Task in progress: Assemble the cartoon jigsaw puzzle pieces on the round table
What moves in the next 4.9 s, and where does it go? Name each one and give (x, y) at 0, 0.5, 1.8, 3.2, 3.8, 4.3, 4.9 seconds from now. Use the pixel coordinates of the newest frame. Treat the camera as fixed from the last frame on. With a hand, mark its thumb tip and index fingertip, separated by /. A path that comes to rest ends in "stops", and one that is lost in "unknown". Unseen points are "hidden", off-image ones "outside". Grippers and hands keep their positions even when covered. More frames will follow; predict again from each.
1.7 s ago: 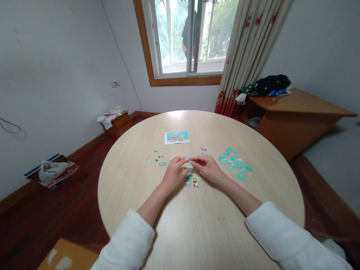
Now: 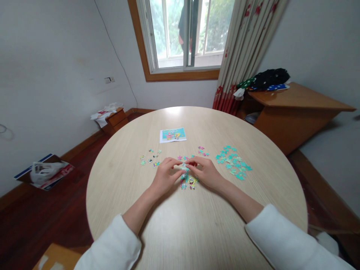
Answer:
left hand: (184, 170)/(183, 166) (183, 170)/(183, 166) (167, 152)/(168, 156) (178, 161)/(172, 150) (181, 164)/(179, 156) (183, 165)/(181, 158) (183, 167)/(182, 159)
right hand: (187, 165)/(184, 166) (186, 165)/(183, 166) (188, 167)/(183, 167) (187, 168)/(182, 169) (188, 166)/(181, 163) (186, 168)/(178, 160) (186, 168)/(179, 161)

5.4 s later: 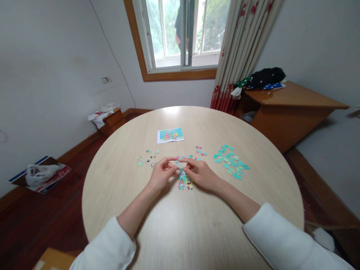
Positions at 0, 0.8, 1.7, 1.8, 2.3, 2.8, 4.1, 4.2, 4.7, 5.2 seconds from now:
left hand: (181, 167)/(178, 161) (181, 167)/(176, 163) (180, 168)/(176, 164) (180, 168)/(176, 164) (182, 170)/(177, 166) (184, 171)/(178, 167) (180, 166)/(176, 167) (178, 163)/(174, 165) stops
right hand: (184, 168)/(176, 162) (184, 169)/(175, 160) (185, 168)/(177, 164) (185, 168)/(177, 164) (184, 168)/(179, 166) (184, 167)/(180, 167) (184, 166)/(182, 169) (187, 166)/(184, 169) (186, 175)/(187, 174) (185, 174)/(185, 175)

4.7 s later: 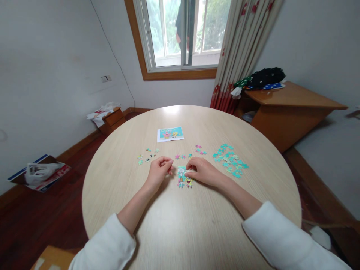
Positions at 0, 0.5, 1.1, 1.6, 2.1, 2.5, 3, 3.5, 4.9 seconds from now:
left hand: (176, 161)/(171, 163) (177, 162)/(173, 165) (183, 168)/(181, 171) (182, 167)/(180, 164) (184, 169)/(182, 165) (184, 170)/(181, 170) (183, 167)/(178, 167) (180, 166)/(180, 166) (189, 186)/(180, 185)
right hand: (186, 174)/(187, 173) (185, 173)/(185, 174) (182, 171)/(182, 172) (183, 167)/(181, 167) (183, 166)/(181, 168) (183, 167)/(181, 170) (183, 167)/(179, 169) (183, 174)/(179, 166) (185, 170)/(183, 163)

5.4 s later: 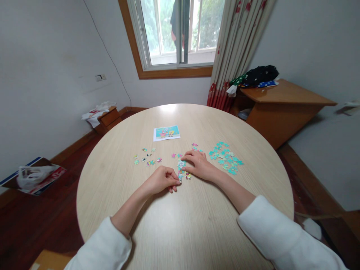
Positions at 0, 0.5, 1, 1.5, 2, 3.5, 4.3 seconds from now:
left hand: (186, 184)/(177, 183) (186, 183)/(178, 184) (183, 184)/(178, 185) (178, 183)/(177, 187) (179, 182)/(179, 185) (173, 177)/(181, 179) (173, 178)/(181, 180)

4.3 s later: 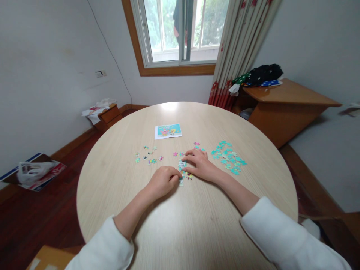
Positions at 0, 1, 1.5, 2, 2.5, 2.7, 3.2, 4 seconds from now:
left hand: (175, 177)/(183, 180) (174, 180)/(182, 187) (174, 180)/(182, 186) (174, 178)/(181, 183) (172, 173)/(180, 175) (172, 173)/(179, 175) (171, 173)/(179, 174) (172, 171)/(179, 171)
right hand: (182, 168)/(181, 162) (181, 171)/(181, 166) (181, 171)/(180, 165) (182, 171)/(180, 165) (181, 171)/(180, 166) (182, 169)/(179, 165) (188, 161)/(180, 164) (190, 165)/(185, 172)

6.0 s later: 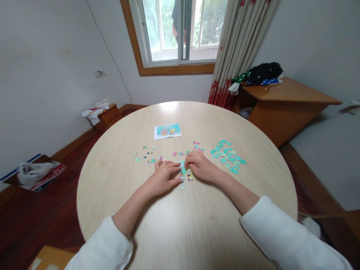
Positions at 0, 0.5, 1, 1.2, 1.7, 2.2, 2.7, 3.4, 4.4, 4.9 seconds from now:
left hand: (182, 179)/(184, 173) (173, 169)/(174, 172) (171, 174)/(168, 175) (172, 175)/(169, 176) (175, 172)/(170, 175) (168, 169)/(165, 172) (164, 163)/(161, 167) (121, 147)/(120, 148) (117, 149)/(114, 153) (117, 150)/(114, 154)
right hand: (190, 164)/(186, 171) (190, 163)/(186, 169) (190, 164)/(186, 169) (191, 163)/(186, 169) (190, 164)/(185, 170) (190, 164)/(185, 171) (191, 162)/(187, 168) (214, 140)/(216, 142) (211, 144)/(214, 146) (209, 146)/(211, 147)

